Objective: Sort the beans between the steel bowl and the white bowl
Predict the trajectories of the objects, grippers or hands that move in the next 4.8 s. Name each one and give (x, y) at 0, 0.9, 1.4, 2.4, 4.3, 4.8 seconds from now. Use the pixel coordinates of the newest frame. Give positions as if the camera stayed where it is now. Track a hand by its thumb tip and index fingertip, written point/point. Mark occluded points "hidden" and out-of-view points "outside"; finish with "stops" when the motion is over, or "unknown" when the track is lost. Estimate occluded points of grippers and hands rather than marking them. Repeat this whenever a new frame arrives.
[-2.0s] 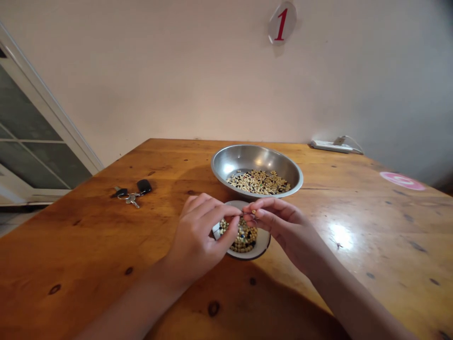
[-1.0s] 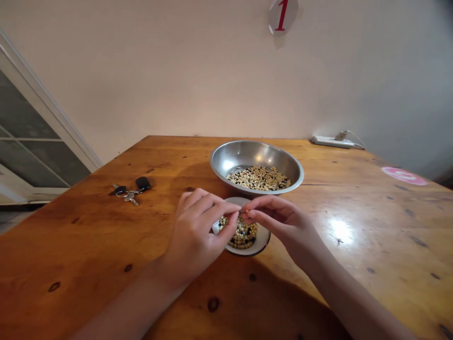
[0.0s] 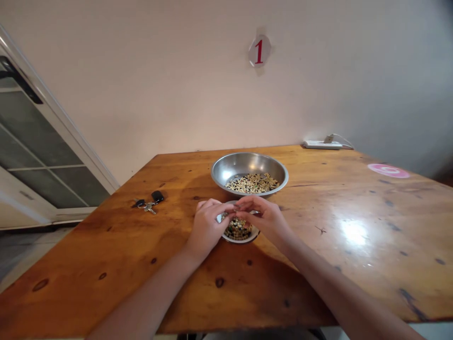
left hand: (233, 213)/(237, 208) (230, 212)/(234, 209) (258, 242)/(255, 226) (251, 222)/(239, 233) unknown
right hand: (239, 214)/(237, 207) (261, 202)/(255, 193) (270, 197)/(263, 191) (292, 192)/(292, 188) (326, 184)/(333, 191) (335, 185)/(346, 187)

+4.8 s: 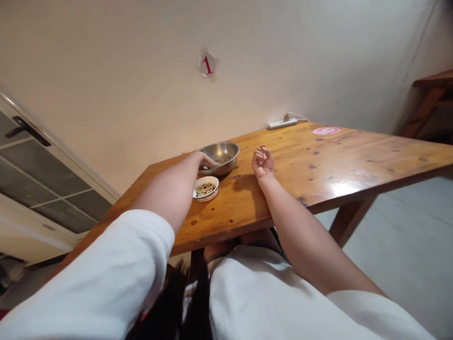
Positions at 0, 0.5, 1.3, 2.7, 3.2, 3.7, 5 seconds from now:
right hand: (263, 149)/(267, 148) (261, 148)/(263, 144) (258, 149)/(259, 143) (257, 149)/(259, 145) (253, 150)/(256, 148) (251, 148)/(257, 148) (188, 117)/(191, 111)

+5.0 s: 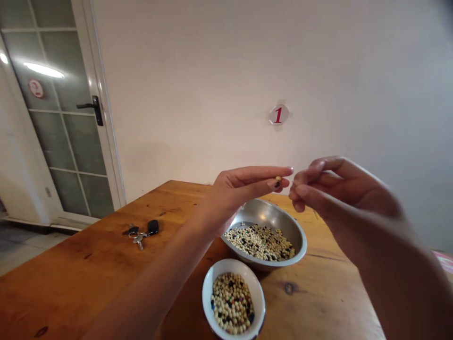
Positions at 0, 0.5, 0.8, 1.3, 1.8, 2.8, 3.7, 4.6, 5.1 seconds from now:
small yellow bean: (278, 178) (289, 185) (285, 183) (287, 186) hidden hidden hidden hidden hidden
left hand: (278, 184)/(288, 172) (292, 191)/(300, 178) (288, 188)/(295, 177) (293, 193)/(299, 181) (276, 185)/(284, 181) (269, 187)/(256, 175) (241, 218)/(242, 217) (187, 200)/(193, 200) (184, 204)/(187, 202)
right hand: (298, 187)/(312, 181) (299, 197)/(340, 193) (300, 194)/(340, 192) (299, 200)/(335, 197) (284, 185)/(297, 179) (269, 191)/(267, 183) (245, 229)/(242, 216) (259, 247)/(250, 246) (257, 248)/(249, 246)

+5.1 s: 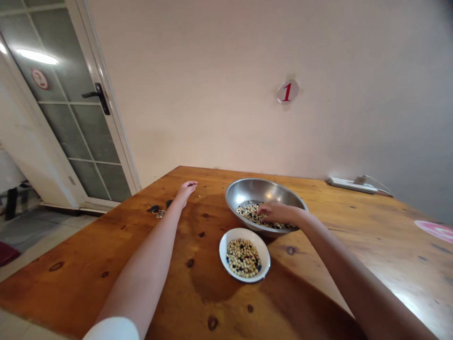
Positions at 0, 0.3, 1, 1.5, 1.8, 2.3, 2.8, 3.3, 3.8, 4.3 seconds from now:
left hand: (196, 186)/(198, 184) (188, 183)/(188, 180) (196, 194)/(200, 193) (196, 201)/(200, 204) (198, 208)/(201, 207) (197, 208)/(201, 208) (243, 237)/(252, 235) (264, 201)/(265, 185) (266, 174)/(255, 157) (279, 178)/(268, 156)
right hand: (264, 220)/(256, 219) (264, 220)/(257, 219) (264, 219)/(256, 219) (264, 220)/(256, 219) (264, 220)/(256, 219) (264, 220)/(256, 219) (263, 221)/(256, 218) (265, 214)/(260, 216) (283, 166)/(285, 166) (288, 166)/(286, 154)

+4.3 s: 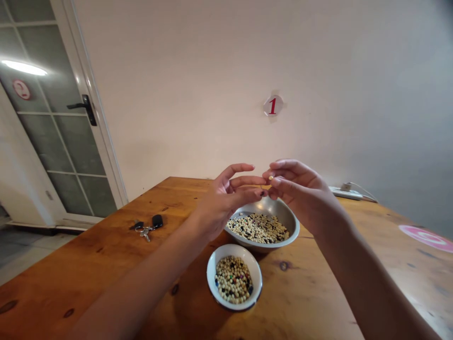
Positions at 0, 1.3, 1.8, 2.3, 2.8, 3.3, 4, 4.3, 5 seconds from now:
small yellow bean: (271, 178) (266, 186) (263, 186) (263, 188) (260, 191) (262, 193) (269, 185) stops
left hand: (263, 193)/(253, 169) (265, 198)/(246, 176) (266, 198)/(246, 175) (265, 199)/(246, 177) (264, 199)/(247, 179) (270, 202)/(251, 181) (267, 197)/(249, 175) stops
right hand: (272, 181)/(270, 168) (268, 190)/(269, 182) (267, 190)/(266, 182) (266, 191)/(265, 183) (267, 192)/(267, 184) (267, 196)/(269, 185) (271, 190)/(282, 179) (269, 193)/(281, 180) (268, 191)/(278, 181)

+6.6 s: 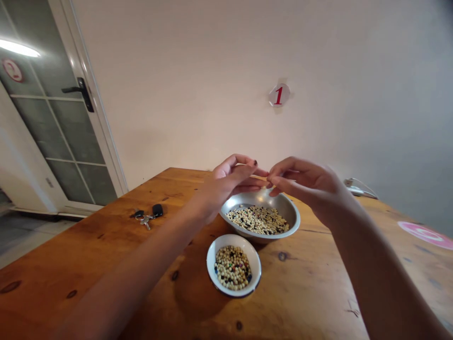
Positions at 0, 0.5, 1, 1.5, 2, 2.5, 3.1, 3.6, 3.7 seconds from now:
thin needle: hidden hidden hidden hidden (252, 173) hidden hidden (260, 179) (259, 185)
left hand: (258, 164)/(257, 168) (243, 171)/(251, 186) (254, 215)/(256, 217) (248, 196)/(252, 199) (248, 196)/(250, 190) (249, 192)/(246, 193) (252, 199)/(247, 200) (257, 204)/(252, 207) (256, 205)/(253, 207)
right hand: (274, 183)/(272, 182) (257, 211)/(256, 212) (260, 214)/(259, 215) (252, 190)/(249, 190) (255, 180)/(253, 183) (249, 190)/(247, 188) (258, 180)/(258, 181) (269, 177)/(264, 175) (263, 182)/(260, 183)

